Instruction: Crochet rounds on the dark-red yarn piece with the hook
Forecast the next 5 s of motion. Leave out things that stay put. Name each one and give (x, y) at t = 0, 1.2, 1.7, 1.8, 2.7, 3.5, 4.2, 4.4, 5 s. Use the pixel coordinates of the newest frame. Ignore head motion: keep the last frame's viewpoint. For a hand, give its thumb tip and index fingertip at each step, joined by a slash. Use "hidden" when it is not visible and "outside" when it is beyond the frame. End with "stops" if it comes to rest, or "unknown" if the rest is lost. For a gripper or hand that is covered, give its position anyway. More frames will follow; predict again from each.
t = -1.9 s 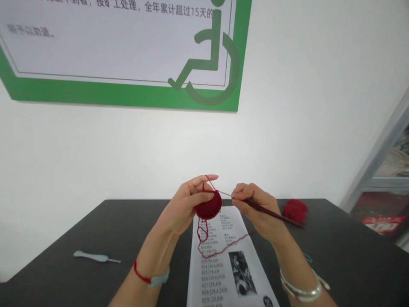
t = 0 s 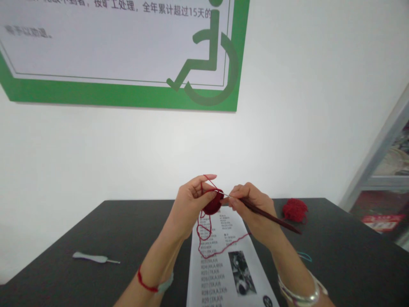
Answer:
dark-red round crochet piece: (213, 202) (216, 204) (213, 200) (211, 197) (211, 198) (212, 203) (207, 209) (217, 201) (217, 206)
crochet hook with dark wooden handle: (261, 212) (248, 216) (243, 218) (249, 215) (259, 203) (253, 205) (257, 199) (254, 194) (260, 201)
left hand: (221, 192)/(218, 179) (224, 193)/(218, 177) (220, 188)/(214, 172) (215, 187)/(211, 170) (214, 191)/(219, 176) (219, 192)/(218, 176) (219, 202)/(223, 190) (224, 194)/(224, 181) (222, 196)/(222, 185)
right hand: (229, 200)/(232, 205) (224, 200)/(224, 202) (223, 199)/(221, 203) (225, 199)/(225, 203) (230, 195)/(237, 201) (228, 198)/(232, 199) (238, 201)/(245, 202) (235, 190)/(238, 194) (234, 196)/(241, 199)

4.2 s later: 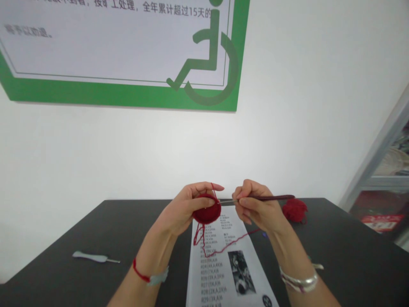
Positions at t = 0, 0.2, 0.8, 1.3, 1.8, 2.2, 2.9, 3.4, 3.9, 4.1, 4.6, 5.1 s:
dark-red round crochet piece: (207, 209) (217, 201) (217, 206) (215, 203) (213, 201) (216, 206) (211, 198) (212, 198) (209, 197) (215, 199) (219, 199) (207, 200)
crochet hook with dark wooden handle: (257, 199) (253, 194) (260, 200) (262, 207) (256, 220) (251, 218) (256, 209) (259, 208) (258, 211) (253, 193) (234, 223) (255, 202)
left hand: (218, 202)/(223, 190) (223, 194)/(224, 181) (222, 195)/(221, 184) (220, 193)/(219, 182) (217, 191)/(215, 180) (224, 196)/(223, 182) (209, 189)/(216, 176) (210, 191)/(222, 184) (209, 190)/(219, 190) (215, 192)/(223, 186) (225, 191)/(222, 176) (217, 192)/(216, 177)
right hand: (237, 200)/(244, 202) (234, 190)/(238, 194) (233, 196)/(240, 199) (231, 199)/(237, 202) (229, 202)/(229, 206) (223, 203)/(222, 208) (229, 194)/(233, 201) (230, 198)/(233, 203) (230, 203)/(234, 208) (232, 192)/(237, 196) (222, 200)/(221, 206) (231, 196)/(235, 198)

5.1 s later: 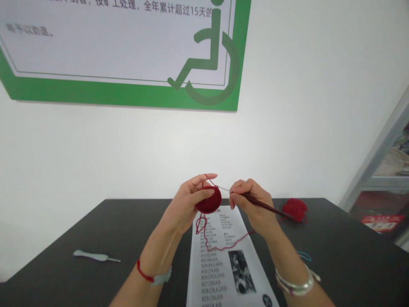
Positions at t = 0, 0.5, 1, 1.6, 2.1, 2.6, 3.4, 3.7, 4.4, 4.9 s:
dark-red round crochet piece: (208, 200) (205, 205) (215, 198) (217, 204) (216, 205) (215, 202) (216, 203) (213, 196) (215, 200) (216, 201)
crochet hook with dark wooden handle: (256, 202) (261, 203) (250, 194) (257, 193) (260, 199) (260, 209) (235, 222) (242, 224) (258, 199) (236, 224)
left hand: (218, 191)/(217, 177) (216, 199)/(219, 186) (221, 191)/(220, 179) (222, 195)/(223, 182) (221, 194)/(221, 182) (220, 191)/(220, 180) (224, 192)/(221, 178) (215, 187)/(213, 171) (214, 191)/(221, 188) (225, 191)/(223, 176)
right hand: (232, 196)/(236, 198) (236, 204)/(242, 203) (232, 188)/(236, 192) (236, 189)/(240, 194) (235, 194)/(242, 197) (230, 198)/(235, 204) (221, 203)/(215, 210) (224, 203)/(222, 209) (231, 195)/(237, 199) (223, 202)/(220, 208)

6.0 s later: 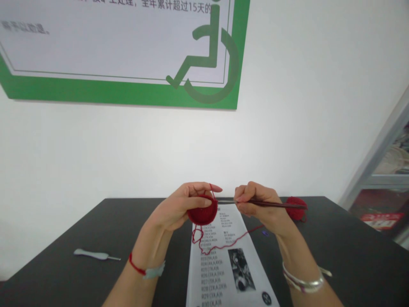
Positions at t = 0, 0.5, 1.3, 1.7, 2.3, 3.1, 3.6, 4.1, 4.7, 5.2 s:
dark-red round crochet piece: (203, 209) (213, 198) (215, 203) (214, 203) (214, 199) (211, 196) (216, 196) (219, 200) (206, 205) (204, 210)
crochet hook with dark wooden handle: (262, 204) (250, 189) (257, 187) (262, 193) (255, 218) (239, 228) (253, 188) (246, 223) (258, 196) (255, 192)
left hand: (215, 204)/(221, 192) (222, 190)/(221, 179) (222, 192)/(221, 177) (222, 191)/(220, 175) (221, 189)/(216, 173) (216, 186)/(213, 170) (217, 188)/(220, 179) (226, 192)/(223, 173) (217, 195)/(221, 179) (216, 203)/(224, 188)
right hand: (237, 208)/(244, 207) (233, 184)/(236, 188) (236, 184)/(241, 192) (235, 187)/(240, 195) (227, 200)/(227, 205) (220, 203)/(218, 215) (234, 184)/(239, 194) (225, 200)/(224, 204) (235, 194)/(241, 196) (238, 194)/(244, 198)

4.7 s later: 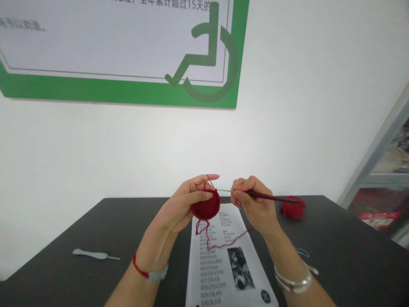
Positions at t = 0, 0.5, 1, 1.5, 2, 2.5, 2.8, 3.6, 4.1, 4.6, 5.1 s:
dark-red round crochet piece: (206, 205) (204, 209) (216, 202) (216, 202) (213, 200) (212, 196) (214, 203) (209, 195) (218, 196) (213, 199) (203, 205)
crochet hook with dark wooden handle: (258, 195) (255, 192) (251, 190) (256, 193) (259, 197) (246, 221) (244, 217) (254, 208) (252, 199) (251, 202) (259, 202)
left hand: (217, 195)/(220, 179) (216, 202)/(223, 187) (224, 194)/(222, 179) (222, 192)/(221, 179) (219, 190)/(218, 175) (216, 186)/(214, 173) (222, 193)/(221, 176) (209, 186)/(217, 178) (223, 190)/(220, 170) (221, 189)/(219, 172) (214, 195)/(218, 181)
right hand: (234, 193)/(240, 196) (238, 194)/(244, 197) (233, 185)/(237, 191) (235, 189)/(239, 192) (233, 191)/(239, 195) (225, 199)/(224, 206) (222, 200)/(221, 207) (227, 195)/(231, 202) (226, 190)/(230, 194) (227, 194)/(230, 197) (232, 198)/(238, 201)

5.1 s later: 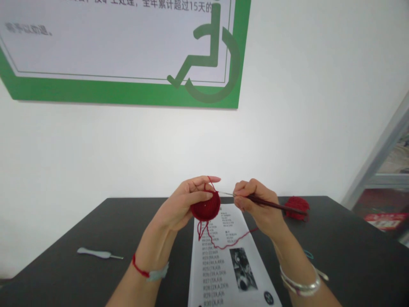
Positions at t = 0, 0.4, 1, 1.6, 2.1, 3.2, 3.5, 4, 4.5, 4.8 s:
dark-red round crochet piece: (206, 206) (210, 205) (218, 201) (216, 198) (217, 197) (213, 196) (213, 196) (213, 197) (214, 197) (217, 199)
crochet hook with dark wooden handle: (262, 202) (258, 193) (261, 196) (255, 224) (240, 222) (256, 212) (255, 214) (257, 209) (256, 192) (254, 197)
left hand: (217, 195)/(221, 182) (221, 197)/(224, 184) (223, 191)/(222, 179) (220, 189)/(217, 176) (222, 189)/(219, 174) (218, 186)/(209, 161) (213, 187)/(213, 161) (209, 189)/(217, 166) (213, 189)/(215, 166) (225, 191)/(220, 168)
right hand: (235, 198)/(240, 202) (239, 193)/(245, 197) (237, 191)/(243, 195) (229, 200)/(230, 208) (223, 201)/(222, 210) (227, 196)/(229, 200) (229, 197)/(230, 204) (230, 196)/(232, 203) (233, 190)/(240, 196) (230, 188)/(234, 196)

